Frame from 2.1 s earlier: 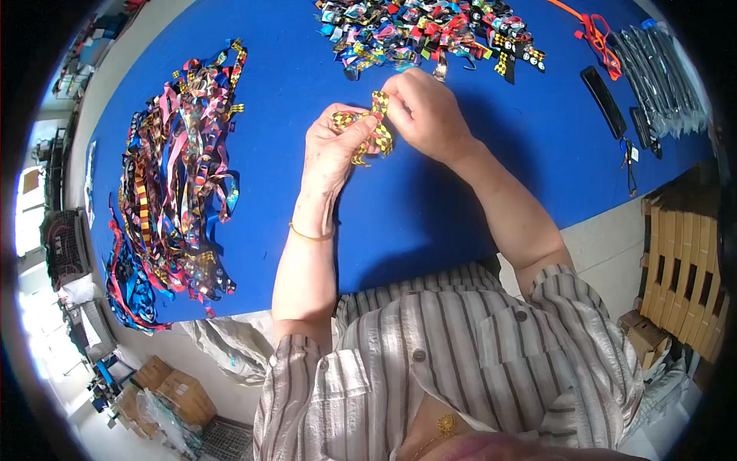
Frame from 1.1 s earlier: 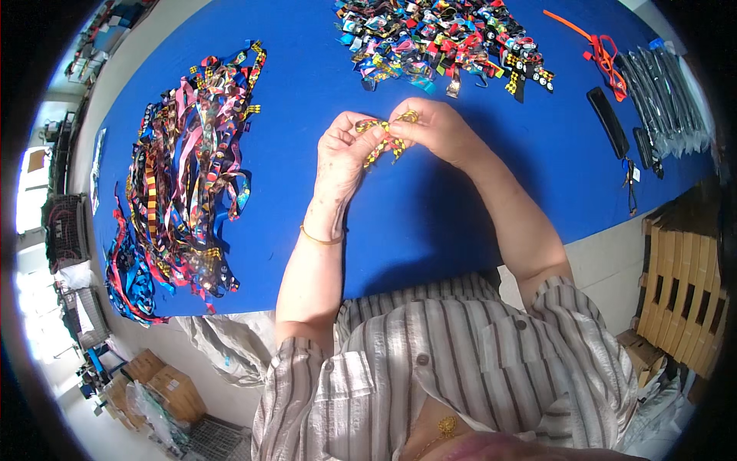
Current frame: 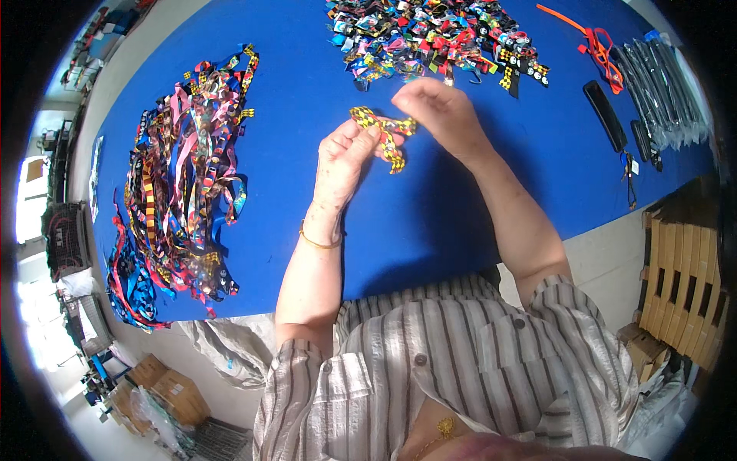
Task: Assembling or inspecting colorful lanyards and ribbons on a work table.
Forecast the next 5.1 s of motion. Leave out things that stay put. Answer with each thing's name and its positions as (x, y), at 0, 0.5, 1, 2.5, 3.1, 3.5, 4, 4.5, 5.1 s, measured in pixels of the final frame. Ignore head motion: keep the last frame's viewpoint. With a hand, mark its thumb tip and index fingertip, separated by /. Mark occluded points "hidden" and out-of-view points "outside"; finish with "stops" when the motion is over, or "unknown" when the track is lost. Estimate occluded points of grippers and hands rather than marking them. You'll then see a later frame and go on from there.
left hand: (375, 126)/(389, 124) (386, 134)/(399, 138) (382, 129)/(395, 133) (363, 123)/(372, 120) (365, 123)/(367, 125) (375, 128)/(372, 130) (362, 118)/(378, 129) (362, 116)/(379, 131) (350, 111)/(372, 131)
right hand: (402, 102)/(396, 101) (390, 118)/(392, 122) (389, 118)/(393, 124) (396, 115)/(379, 102) (395, 118)/(381, 104) (396, 118)/(381, 107) (392, 114)/(375, 109) (393, 111)/(379, 110) (395, 102)/(378, 109)

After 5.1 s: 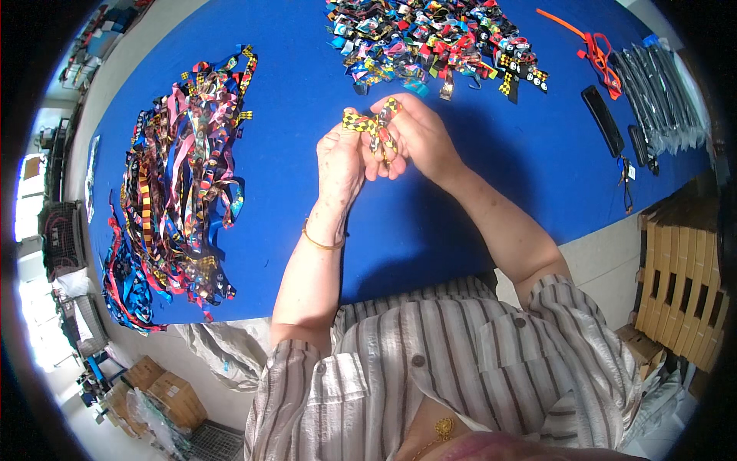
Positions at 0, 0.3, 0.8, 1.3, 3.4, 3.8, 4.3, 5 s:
yellow and black checkered ribbon: (375, 126) (379, 128) (381, 124) (377, 124) (387, 125) (388, 131) (388, 140) (383, 135)
left hand: (349, 115)/(371, 136) (359, 122)/(377, 130) (381, 133)/(382, 130) (378, 133)/(379, 132) (378, 127)/(379, 134) (370, 131)/(376, 132) stops
right hand: (395, 107)/(377, 113) (397, 108)/(389, 124) (395, 114)/(391, 123) (388, 126)/(391, 126) (388, 121)/(388, 125) (394, 118)/(394, 124) (391, 128)/(393, 133) (392, 126)/(390, 127)

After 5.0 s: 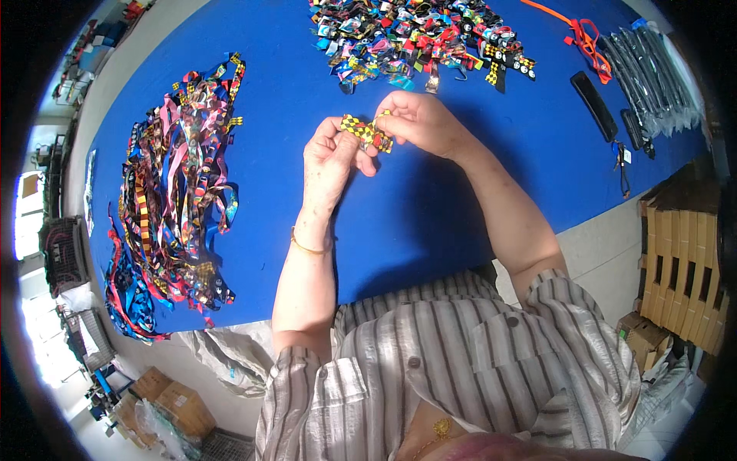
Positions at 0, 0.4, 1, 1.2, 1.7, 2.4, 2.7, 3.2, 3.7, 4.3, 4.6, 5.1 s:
yellow and black checkered ribbon: (368, 133) (367, 132) (366, 131) (364, 132) (373, 105) (368, 76) (368, 74) (367, 80) stops
left hand: (351, 127)/(358, 127) (344, 121)/(354, 125) (341, 126)/(359, 130) (365, 134)/(365, 132) (363, 129)/(358, 115) (362, 125)/(361, 117) stops
right hand: (377, 123)/(376, 124) (375, 120)/(377, 123) (377, 119)/(379, 124) (375, 123)/(375, 122) (385, 102)/(388, 95) (385, 72)/(388, 65) (387, 78)/(389, 64) (370, 126)/(373, 124) (368, 130)/(372, 131) (370, 127)/(371, 126) stops

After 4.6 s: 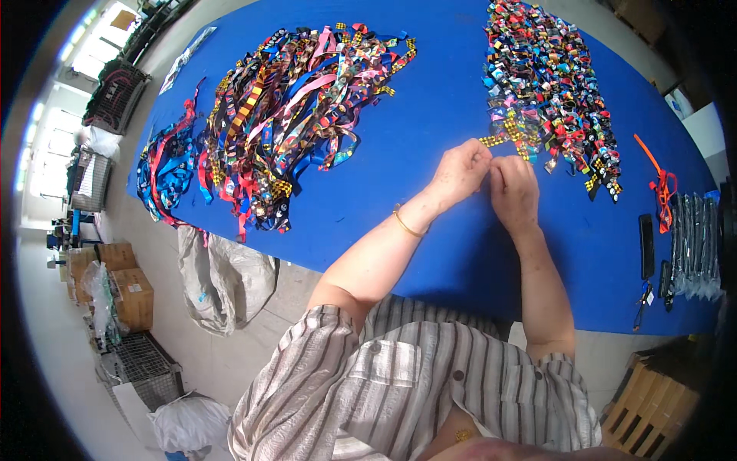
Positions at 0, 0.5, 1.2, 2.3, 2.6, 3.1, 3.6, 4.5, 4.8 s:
brown and teal patterned ribbon: hidden hidden hidden hidden hidden (418, 169) (437, 190) (478, 207) (485, 206)
left hand: (488, 159)/(488, 162) (487, 160)/(488, 163) (488, 160)/(488, 162) (322, 109)/(313, 108) (315, 105)/(309, 106) (440, 188)/(441, 181) (434, 194)/(431, 191) (379, 180)/(376, 185) (382, 175)/(376, 180)

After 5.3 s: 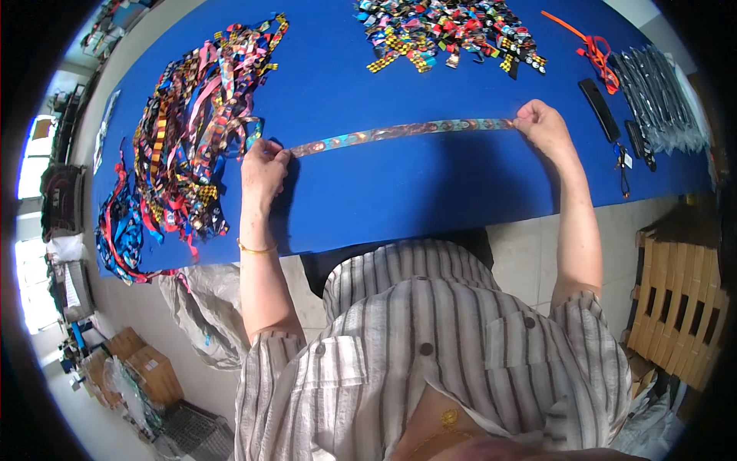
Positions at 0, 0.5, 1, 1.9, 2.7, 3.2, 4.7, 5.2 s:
brown and teal patterned ribbon: (401, 130) (390, 132) (389, 134) (380, 99) (385, 113) (389, 118) (353, 102) (351, 103)
left hand: (284, 152)/(278, 155) (343, 151)/(341, 147) (356, 144)/(353, 133) (368, 87)/(372, 91) (381, 100)/(385, 97) (384, 105)/(386, 110) (327, 87)/(343, 89) (326, 87)/(338, 91)
right hand: (515, 121)/(522, 119) (406, 121)/(410, 115) (378, 129)/(380, 126) (385, 79)/(386, 75) (380, 90)/(386, 82) (380, 90)/(380, 88) (377, 102)/(369, 96) (380, 97)/(373, 93)

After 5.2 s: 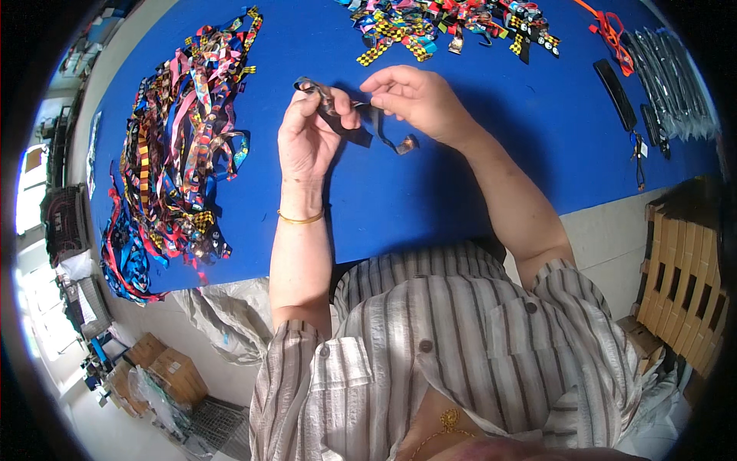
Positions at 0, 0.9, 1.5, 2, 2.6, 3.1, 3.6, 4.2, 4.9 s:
brown and teal patterned ribbon: (343, 107) (364, 106) (356, 106) (361, 105) (366, 103) (361, 100) (363, 98) stops
left hand: (311, 94)/(326, 97) (351, 100)/(363, 103) (340, 93)/(352, 98) (342, 95)/(355, 98) (353, 94)/(367, 95) (347, 91)/(360, 93) (345, 89)/(359, 90) (320, 89)/(334, 86) (322, 85)/(339, 84)
right hand: (376, 97)/(367, 92) (374, 93)/(370, 97) (369, 110)/(361, 97) (371, 103)/(363, 98) (374, 92)/(364, 90) (374, 99)/(362, 92) (382, 81)/(377, 80) (389, 73)/(386, 78) (385, 80)/(391, 85)

